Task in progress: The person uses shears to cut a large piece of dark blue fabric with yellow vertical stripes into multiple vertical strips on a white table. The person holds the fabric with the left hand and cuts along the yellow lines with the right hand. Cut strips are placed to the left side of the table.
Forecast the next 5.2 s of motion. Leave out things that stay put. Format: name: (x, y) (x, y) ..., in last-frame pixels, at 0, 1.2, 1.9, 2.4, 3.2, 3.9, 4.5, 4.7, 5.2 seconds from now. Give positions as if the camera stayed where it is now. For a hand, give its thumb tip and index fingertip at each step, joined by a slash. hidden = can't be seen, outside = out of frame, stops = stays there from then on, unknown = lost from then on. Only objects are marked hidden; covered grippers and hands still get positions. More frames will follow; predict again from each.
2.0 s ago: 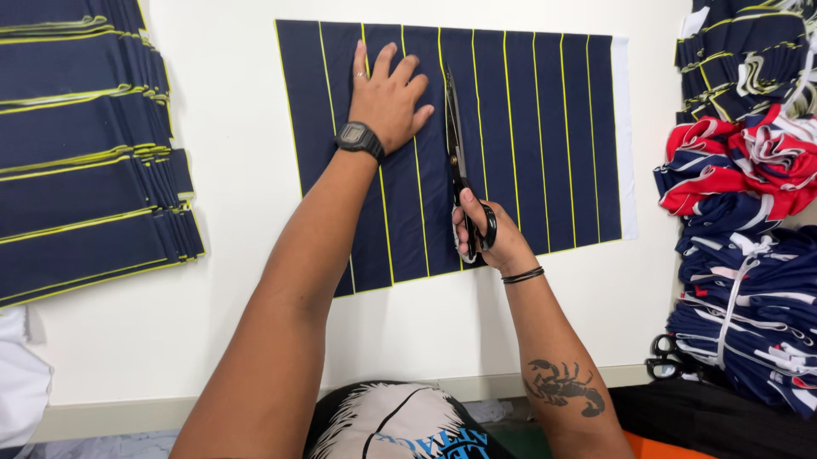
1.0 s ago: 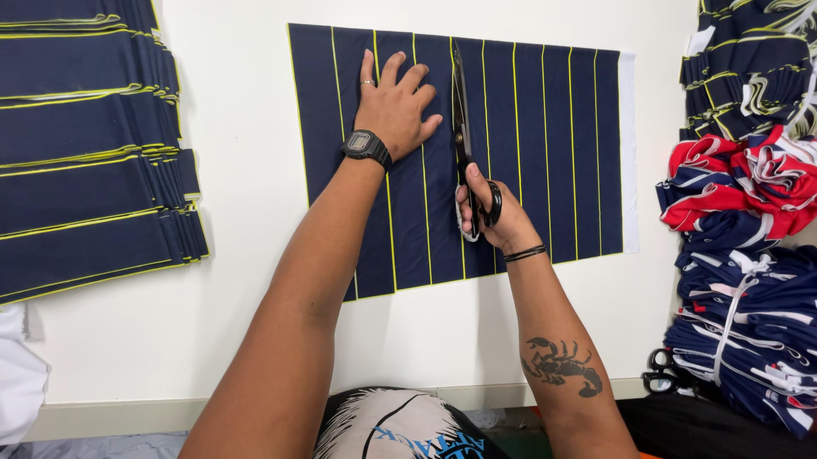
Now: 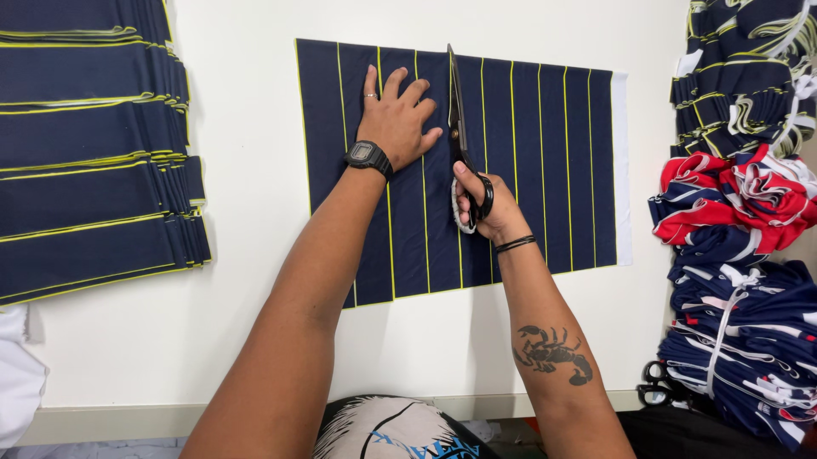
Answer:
large black-handled shears: (457, 143) (495, 342) (498, 335) (494, 328) (491, 320) (486, 300) (487, 281) stops
left hand: (435, 132)/(429, 109) (455, 268)/(456, 258) stops
right hand: (458, 160)/(460, 190) (505, 378)/(491, 393) (508, 369)/(497, 386) (505, 364)/(492, 381) (495, 351)/(491, 370) (488, 331)/(487, 351) (497, 309)/(483, 331) (495, 308)/(483, 329) (488, 308)/(483, 331)

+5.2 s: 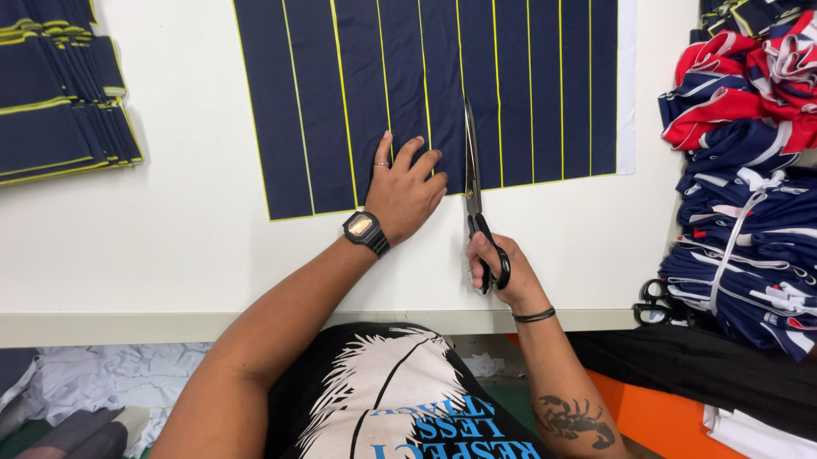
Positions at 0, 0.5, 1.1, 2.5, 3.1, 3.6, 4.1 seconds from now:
large black-handled shears: (474, 201) (474, 176) (474, 169) (467, 126) (469, 109) (467, 100) (464, 92)
left hand: (444, 191)/(442, 180) (448, 133)/(444, 104) (448, 133)/(444, 105) (447, 83)/(440, 52) (447, 82)/(439, 52) (447, 83)/(438, 53) (445, 30)/outside
right hand: (477, 232)/(473, 257) (483, 208)/(471, 235) (481, 199)/(472, 227) (476, 154)/(465, 187) (482, 136)/(469, 174) (474, 129)/(469, 165) (477, 117)/(462, 156)

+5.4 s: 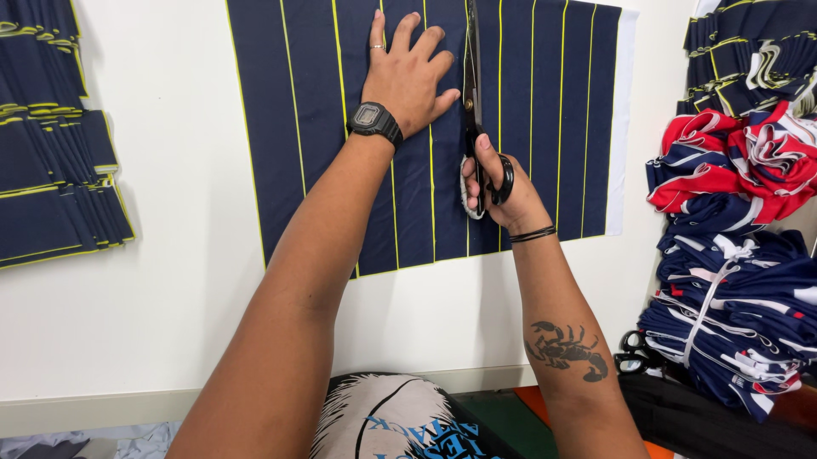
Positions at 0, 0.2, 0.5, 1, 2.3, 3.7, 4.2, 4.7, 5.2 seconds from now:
large black-handled shears: (471, 111) (472, 110) (474, 100) (472, 89) (511, 307) (508, 279) (508, 263) (505, 260) (506, 238)
left hand: (453, 94)/(447, 62) (454, 93)/(448, 60) (456, 93)/(448, 60) (456, 91)/(448, 57) (472, 237)/(473, 227) (476, 236)/(477, 224) (476, 240)/(476, 228) stops
right hand: (484, 133)/(467, 172) (475, 136)/(470, 171) (486, 122)/(471, 163) (481, 117)/(472, 153) (526, 344)/(504, 354) (517, 317)/(500, 328) (519, 301)/(500, 314) (510, 292)/(499, 309) (516, 271)/(499, 290)

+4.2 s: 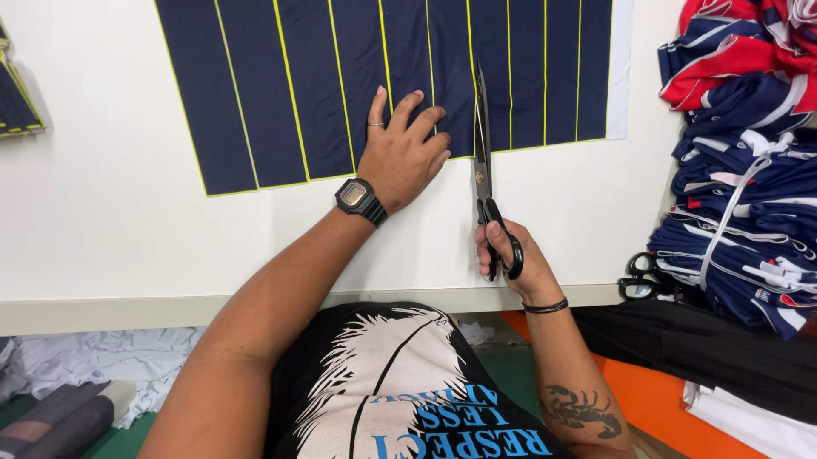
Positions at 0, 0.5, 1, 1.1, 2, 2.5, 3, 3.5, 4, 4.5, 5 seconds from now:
large black-handled shears: (483, 184) (479, 180) (478, 154) (479, 153) (474, 135) (472, 109) (466, 103) (468, 77) (469, 74) (466, 47) (466, 50)
left hand: (443, 156)/(443, 143) (442, 157)/(441, 144) (441, 158)/(439, 146) (441, 159)/(440, 147) (443, 90)/(435, 57) (441, 89)/(432, 59) (441, 90)/(432, 60) (445, 30)/outside (448, 28)/outside (446, 28)/outside outside
right hand: (492, 222)/(477, 242) (483, 214)/(476, 237) (487, 188)/(475, 215) (482, 189)/(477, 216) (482, 168)/(471, 198) (485, 139)/(469, 175) (468, 140)/(470, 171) (483, 110)/(468, 151) (476, 105)/(473, 143) (482, 74)/(468, 120) (479, 75)/(465, 121)

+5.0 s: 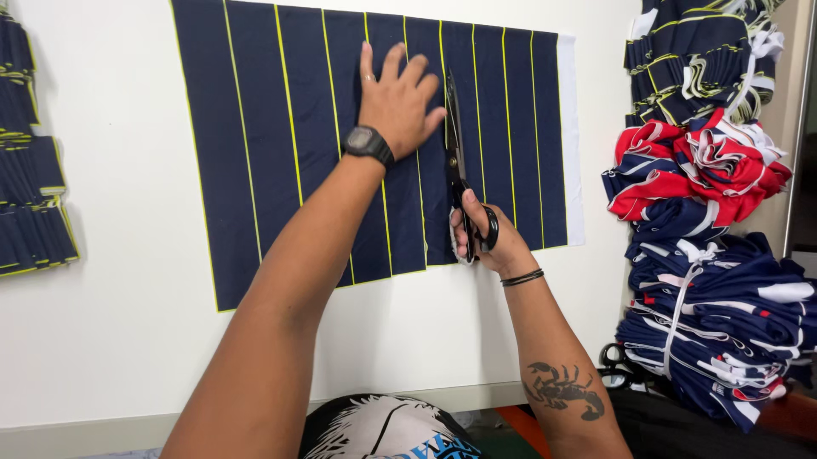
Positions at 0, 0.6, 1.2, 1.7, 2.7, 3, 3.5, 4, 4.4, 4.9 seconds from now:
large black-handled shears: (457, 170) (457, 156) (457, 131) (455, 129) (490, 170) (526, 342) (502, 348) (497, 337) stops
left hand: (440, 115)/(429, 88) (434, 118)/(426, 88) (434, 116)/(426, 89) (434, 114)/(426, 87) (437, 108)/(428, 77) (470, 113)/(462, 85) (464, 267)/(464, 257) (463, 271)/(461, 262) (464, 270)/(463, 260) (465, 266)/(464, 256)
right hand: (469, 190)/(456, 223) (468, 176)/(456, 210) (469, 150)/(456, 189) (457, 149)/(458, 182) (483, 222)/(480, 235) (520, 388)/(517, 397) (514, 386)/(501, 397) (508, 373)/(493, 384) (509, 372)/(494, 382) (501, 366)/(500, 383)

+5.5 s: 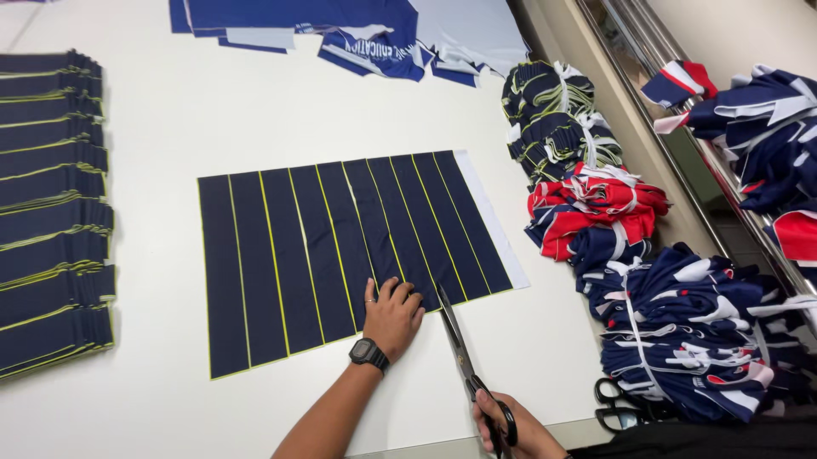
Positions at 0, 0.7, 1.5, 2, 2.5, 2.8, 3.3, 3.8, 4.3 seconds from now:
large black-handled shears: (466, 368) (481, 406) (471, 378) (471, 375) (469, 370) (464, 353) stops
left hand: (420, 309)/(418, 299) (429, 342)/(424, 330) (434, 345)/(429, 333) stops
right hand: (479, 387)/(478, 417) (498, 435)/outside (484, 405)/(482, 431) (482, 400)/(484, 425) (479, 392)/(480, 420) (475, 372)/(474, 402) (473, 374)/(476, 401) (477, 373)/(476, 400) (470, 376)/(478, 401)

